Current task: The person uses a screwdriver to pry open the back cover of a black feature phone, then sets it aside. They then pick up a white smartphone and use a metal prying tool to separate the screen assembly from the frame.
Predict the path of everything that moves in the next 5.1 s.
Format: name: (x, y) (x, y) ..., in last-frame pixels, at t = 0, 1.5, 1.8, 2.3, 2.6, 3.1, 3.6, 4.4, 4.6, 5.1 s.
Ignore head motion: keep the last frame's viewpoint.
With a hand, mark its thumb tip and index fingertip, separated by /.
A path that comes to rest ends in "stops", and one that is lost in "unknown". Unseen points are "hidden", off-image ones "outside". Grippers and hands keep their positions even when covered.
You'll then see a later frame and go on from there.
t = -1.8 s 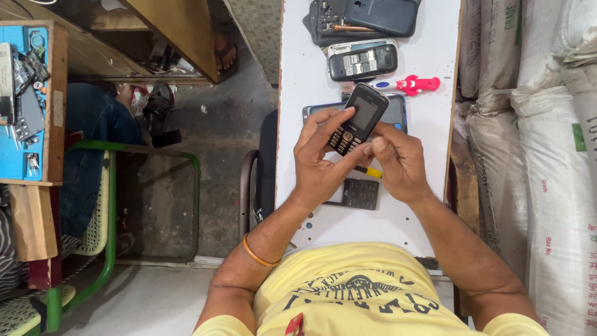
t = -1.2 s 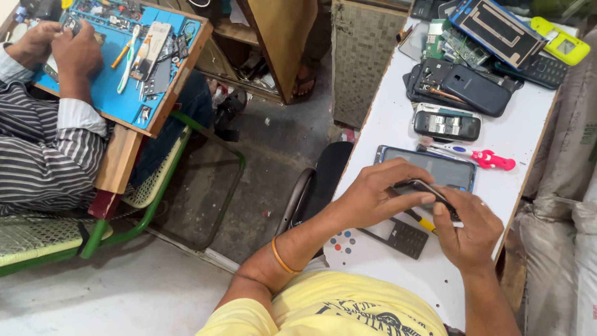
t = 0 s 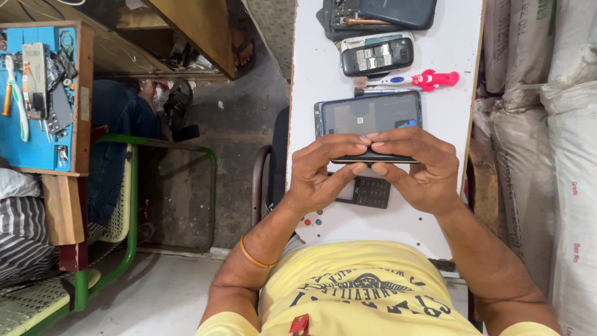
black feature phone with gold keys: (373, 159) (358, 150) (374, 149) (377, 159) (376, 154) (359, 143) (365, 153) (373, 169) (372, 172) (369, 175)
left hand: (361, 167)/(359, 149) (343, 131)/(346, 124) (355, 158)/(358, 141) (362, 168)/(360, 148) (357, 162)/(354, 135) (356, 155)/(345, 123) (366, 162)/(359, 141) (367, 184)/(366, 160) (366, 185)/(364, 163) (368, 187)/(362, 169)
right hand: (375, 165)/(379, 146) (369, 179)/(379, 134) (387, 158)/(388, 135) (386, 166)/(389, 148) (394, 159)/(392, 138) (369, 160)/(364, 135) (385, 152)/(390, 132) (383, 180)/(383, 159) (379, 181)/(380, 163) (379, 182)/(381, 165)

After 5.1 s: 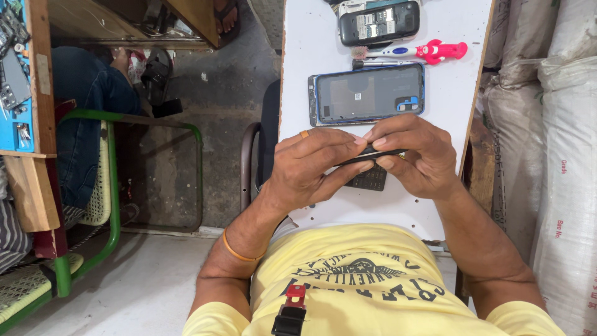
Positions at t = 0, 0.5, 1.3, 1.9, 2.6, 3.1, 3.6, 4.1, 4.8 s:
black feature phone with gold keys: (368, 156) (366, 144) (367, 129) (382, 127) (377, 128) (376, 127) (371, 128) (374, 131) (369, 129)
left hand: (366, 169)/(359, 149) (354, 165)/(351, 137) (357, 150)/(347, 98) (376, 157)/(373, 120) (371, 146)/(368, 120) (366, 141)/(366, 118) (357, 142)/(359, 115) (360, 146)/(362, 122) (357, 146)/(346, 131)
right hand: (378, 163)/(380, 145) (388, 163)/(388, 140) (369, 155)/(380, 86) (384, 138)/(401, 91) (397, 129)/(398, 100) (394, 131)/(393, 109) (415, 121)/(389, 100) (414, 132)/(394, 115) (396, 143)/(394, 119)

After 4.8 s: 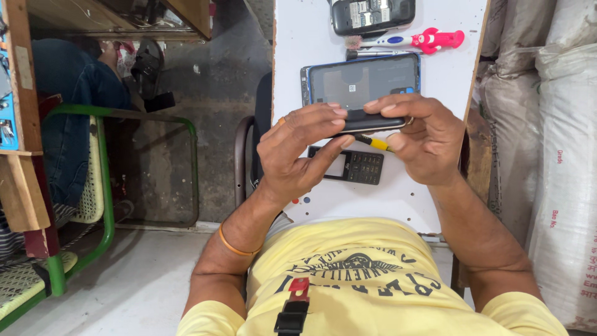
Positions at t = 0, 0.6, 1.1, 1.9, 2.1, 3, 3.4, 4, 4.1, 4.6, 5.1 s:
black feature phone with gold keys: (364, 122) (364, 128) (372, 126) (366, 130) (363, 134) (361, 134) (368, 136) (338, 129) (331, 125) (333, 112) (348, 120)
left hand: (351, 139)/(340, 125) (357, 149)/(346, 120) (361, 139)/(351, 117) (332, 125)/(349, 107) (335, 125)/(352, 108) (344, 139)/(352, 122) (354, 150)/(352, 122) (327, 134)/(306, 87) (327, 128)/(304, 79) (323, 116)/(336, 78) (343, 128)/(349, 91)
right hand: (392, 136)/(390, 111) (375, 143)/(388, 119) (374, 141)/(394, 114) (379, 150)/(382, 117) (368, 155)/(378, 129) (379, 165)/(380, 141) (412, 151)/(399, 127) (370, 162)/(376, 139) (357, 164)/(365, 143) (343, 158)/(351, 142) (370, 139)/(370, 131)

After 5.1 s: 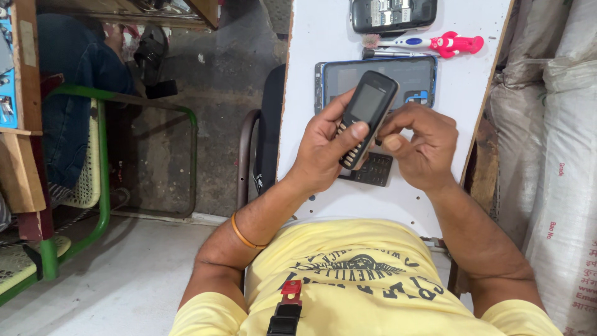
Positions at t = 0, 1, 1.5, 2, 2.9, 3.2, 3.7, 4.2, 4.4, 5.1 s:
black feature phone with gold keys: (365, 119) (381, 135) (370, 131) (360, 142) (372, 166) (373, 170) (370, 185) (368, 189) (362, 196) (360, 172)
left hand: (360, 126)/(367, 89) (389, 164)/(387, 111) (371, 154)/(386, 126) (364, 158)/(359, 131) (368, 179)/(370, 156) (368, 185)/(369, 161) (359, 194)/(365, 174) (361, 190)/(378, 173) (353, 204)/(368, 181) (357, 194)/(342, 178)
right hand: (388, 139)/(386, 131) (399, 138)/(389, 137) (391, 148)/(405, 100) (386, 151)/(404, 133) (377, 174)/(384, 153) (372, 176)/(383, 158) (372, 193)/(380, 176) (377, 204)/(385, 195) (374, 212)/(377, 205) (368, 192)/(383, 152)

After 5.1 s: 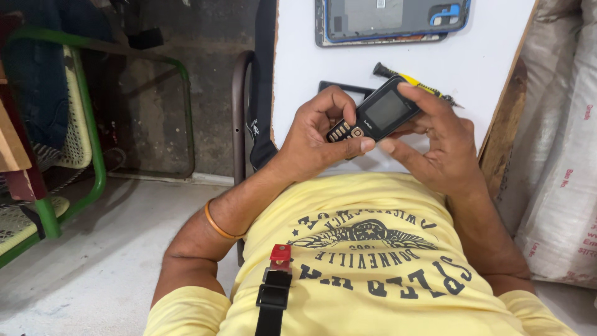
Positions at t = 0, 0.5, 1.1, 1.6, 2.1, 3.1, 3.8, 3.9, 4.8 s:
black feature phone with gold keys: (373, 117) (385, 121) (249, 61) (258, 64) (259, 60) (271, 75) (272, 74) (266, 70) (262, 68)
yellow and black screwdriver: (413, 83) (413, 83) (413, 83) (412, 86) (423, 88) (518, 67) (408, 67) stops
left hand: (369, 145)/(349, 125) (374, 152)/(353, 140) (268, 83)/(231, 33) (277, 82)/(239, 38) (252, 75)/(258, 33) (272, 83)/(262, 28) (270, 80)/(255, 29) (263, 74)/(251, 28) (253, 75)/(247, 30)
right hand: (383, 143)/(404, 88) (394, 133)/(416, 84) (408, 100)/(414, 79) (423, 108)/(418, 82) (430, 100)/(429, 80) (473, 82)/(531, 38) unknown

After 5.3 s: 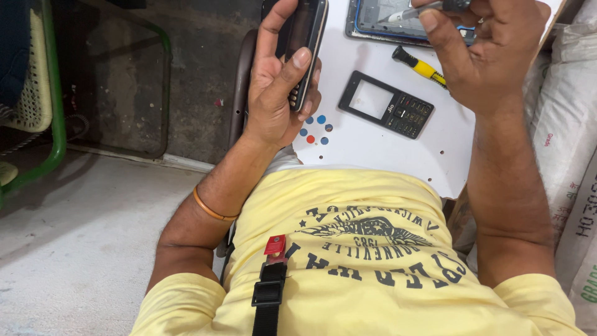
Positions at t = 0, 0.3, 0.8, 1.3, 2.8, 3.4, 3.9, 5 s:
black feature phone with gold keys: (305, 51) (302, 50) (295, 53) (292, 59) (340, 21) (319, 34) (376, 92) (378, 129)
silver metal screwdriver: (434, 7) (426, 10) (462, 20) (448, 12) (491, 15) (521, 41) (435, 69) (444, 118)
left hand: (301, 54)/(290, 7) (297, 54)/(290, 4) (290, 60)/(314, 22) (271, 66)/(320, 21) outside (317, 14)/(362, 7) (385, 115)/(388, 76) (380, 152)/(383, 117)
right hand: (439, 21)/(444, 6) (430, 15)/(441, 6) outside/(510, 2) outside (547, 20)/(532, 9) (557, 14)/outside (404, 95)/(407, 61) (401, 141)/(409, 106)

